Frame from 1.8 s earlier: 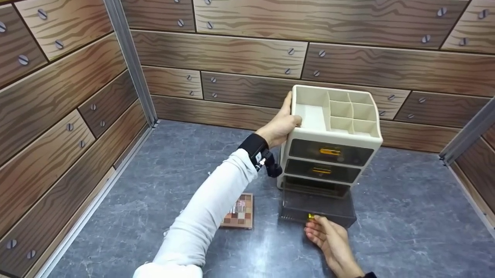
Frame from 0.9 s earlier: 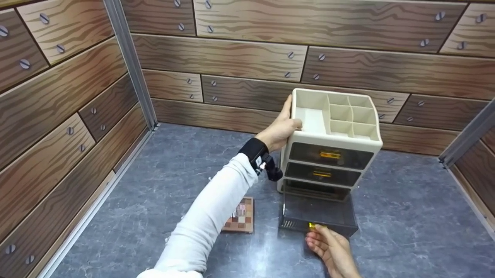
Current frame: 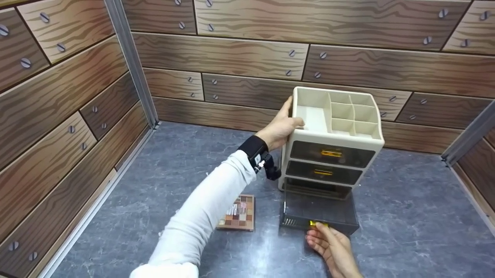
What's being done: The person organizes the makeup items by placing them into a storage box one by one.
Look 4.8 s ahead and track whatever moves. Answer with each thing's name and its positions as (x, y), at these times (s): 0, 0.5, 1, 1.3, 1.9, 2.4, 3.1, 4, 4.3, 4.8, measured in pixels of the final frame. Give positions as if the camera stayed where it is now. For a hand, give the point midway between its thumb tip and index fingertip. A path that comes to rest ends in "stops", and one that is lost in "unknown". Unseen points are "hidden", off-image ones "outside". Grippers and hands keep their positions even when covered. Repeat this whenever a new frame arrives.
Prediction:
square eyeshadow palette: (237, 213) (237, 213) (237, 213) (237, 213) (237, 213) (241, 213) (243, 211) (247, 204) (253, 201) (275, 200)
left hand: (303, 115) (292, 129) (280, 171) (274, 189) (257, 212) (252, 215) (253, 214) (257, 206) (265, 204) (289, 203)

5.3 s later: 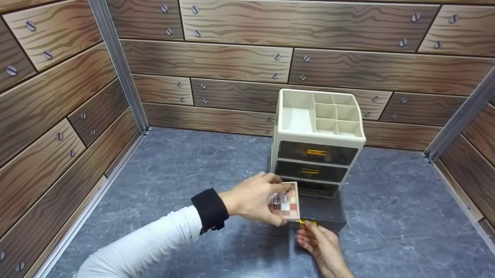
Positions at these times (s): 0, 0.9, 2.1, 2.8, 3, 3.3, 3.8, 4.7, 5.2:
square eyeshadow palette: (282, 201) (301, 202) (309, 199) (310, 201) (310, 200) (306, 200) (295, 194) stops
translucent dark drawer with yellow handle: (309, 210) (321, 212) (315, 218) (314, 217) (314, 217) (315, 213) (311, 213) stops
left hand: (294, 205) (313, 207) (317, 206) (316, 207) (311, 210) (307, 209) (321, 195) (316, 124) (294, 111)

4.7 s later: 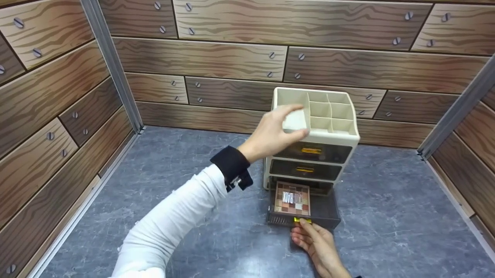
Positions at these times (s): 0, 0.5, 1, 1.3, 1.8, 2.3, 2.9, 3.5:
translucent dark drawer with yellow handle: (304, 209) (303, 210) (304, 210) (305, 209) (303, 208) (301, 194) (300, 189) hidden
left hand: (310, 123) (288, 110) (285, 112) stops
right hand: (305, 223) (304, 222) (305, 222) (305, 222) (305, 219) (302, 204) (302, 193) unknown

